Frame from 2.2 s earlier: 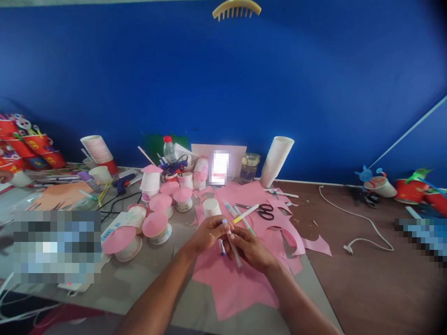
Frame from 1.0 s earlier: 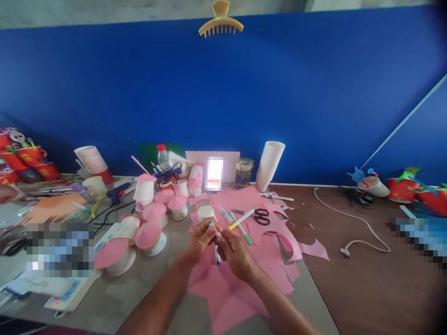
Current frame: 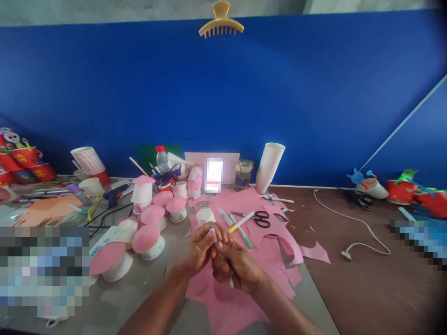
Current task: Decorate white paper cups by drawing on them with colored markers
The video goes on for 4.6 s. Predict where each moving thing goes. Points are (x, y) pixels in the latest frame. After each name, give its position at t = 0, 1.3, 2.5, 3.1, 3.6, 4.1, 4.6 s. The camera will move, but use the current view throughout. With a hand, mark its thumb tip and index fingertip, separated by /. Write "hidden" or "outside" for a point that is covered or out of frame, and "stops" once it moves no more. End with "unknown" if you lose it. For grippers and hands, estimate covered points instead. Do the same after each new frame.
white marker with light blue end: (220, 251) (253, 223) (241, 245) (236, 252) stops
plain white paper cup: (205, 216) (208, 222) (211, 222) stops
left hand: (215, 231)/(219, 244) (206, 220)/(197, 212) (206, 215)/(211, 217) (209, 221)/(213, 213) stops
right hand: (220, 240)/(215, 256) (253, 219)/(248, 213) (234, 246)/(228, 231) (228, 247)/(221, 240) stops

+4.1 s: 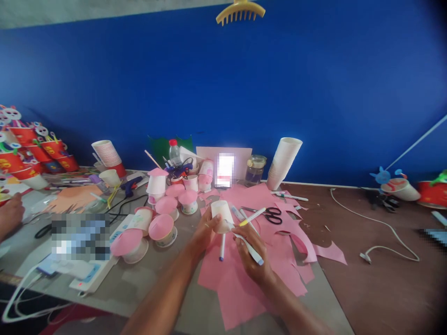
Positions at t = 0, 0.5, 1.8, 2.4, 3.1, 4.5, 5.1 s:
left hand: (223, 214)/(224, 203) (222, 214)/(225, 204) (220, 212)/(221, 202) (220, 213)/(222, 205) (219, 214)/(223, 208) (217, 213)/(216, 216) (217, 213)/(216, 215)

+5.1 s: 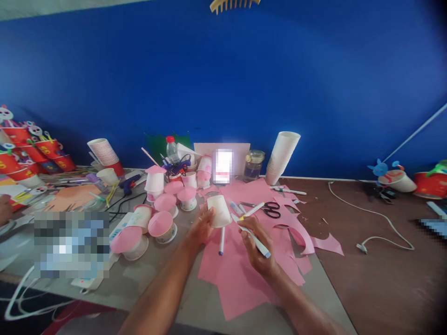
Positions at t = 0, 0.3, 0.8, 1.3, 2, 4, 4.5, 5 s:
white marker with light blue end: (254, 238) (249, 239) (249, 239) (253, 238) (252, 237) (249, 240) (250, 243) (246, 244)
left hand: (216, 208)/(215, 211) (216, 209)/(216, 207) (217, 209)/(221, 207) (215, 209)/(213, 214) (214, 207)/(216, 207) (211, 204)/(211, 207) (212, 204)/(212, 207) (215, 204)/(215, 200)
right hand: (245, 232)/(237, 227) (241, 233)/(234, 228) (242, 233)/(234, 227) (244, 232)/(237, 227) (244, 231)/(237, 227) (241, 234)/(233, 229) (241, 237)/(232, 233) (237, 238)/(228, 235)

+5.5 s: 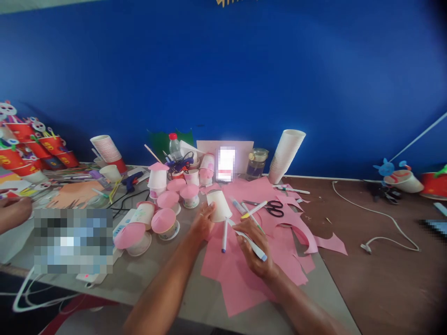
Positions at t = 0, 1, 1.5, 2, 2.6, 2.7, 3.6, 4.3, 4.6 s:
white marker with light blue end: (250, 242) (251, 237) (250, 241) (254, 236) (253, 237) (256, 236) (254, 232) (255, 233) (251, 234)
right hand: (240, 236)/(232, 231) (242, 231)/(235, 227) (241, 234)/(233, 231) (246, 228)/(238, 226) (245, 229)/(237, 228) (249, 228)/(240, 226) (245, 228)/(239, 221) (246, 228)/(240, 224) (243, 231)/(236, 224)

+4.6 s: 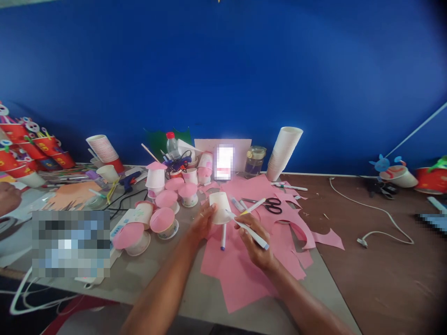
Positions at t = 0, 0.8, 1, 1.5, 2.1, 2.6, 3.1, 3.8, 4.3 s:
left hand: (218, 205)/(217, 206) (216, 203)/(221, 195) (217, 204)/(221, 194) (215, 202)/(217, 196) (215, 202)/(218, 196) (215, 203)/(219, 197) (216, 203)/(220, 196) (218, 205)/(218, 202) (219, 205)/(220, 201)

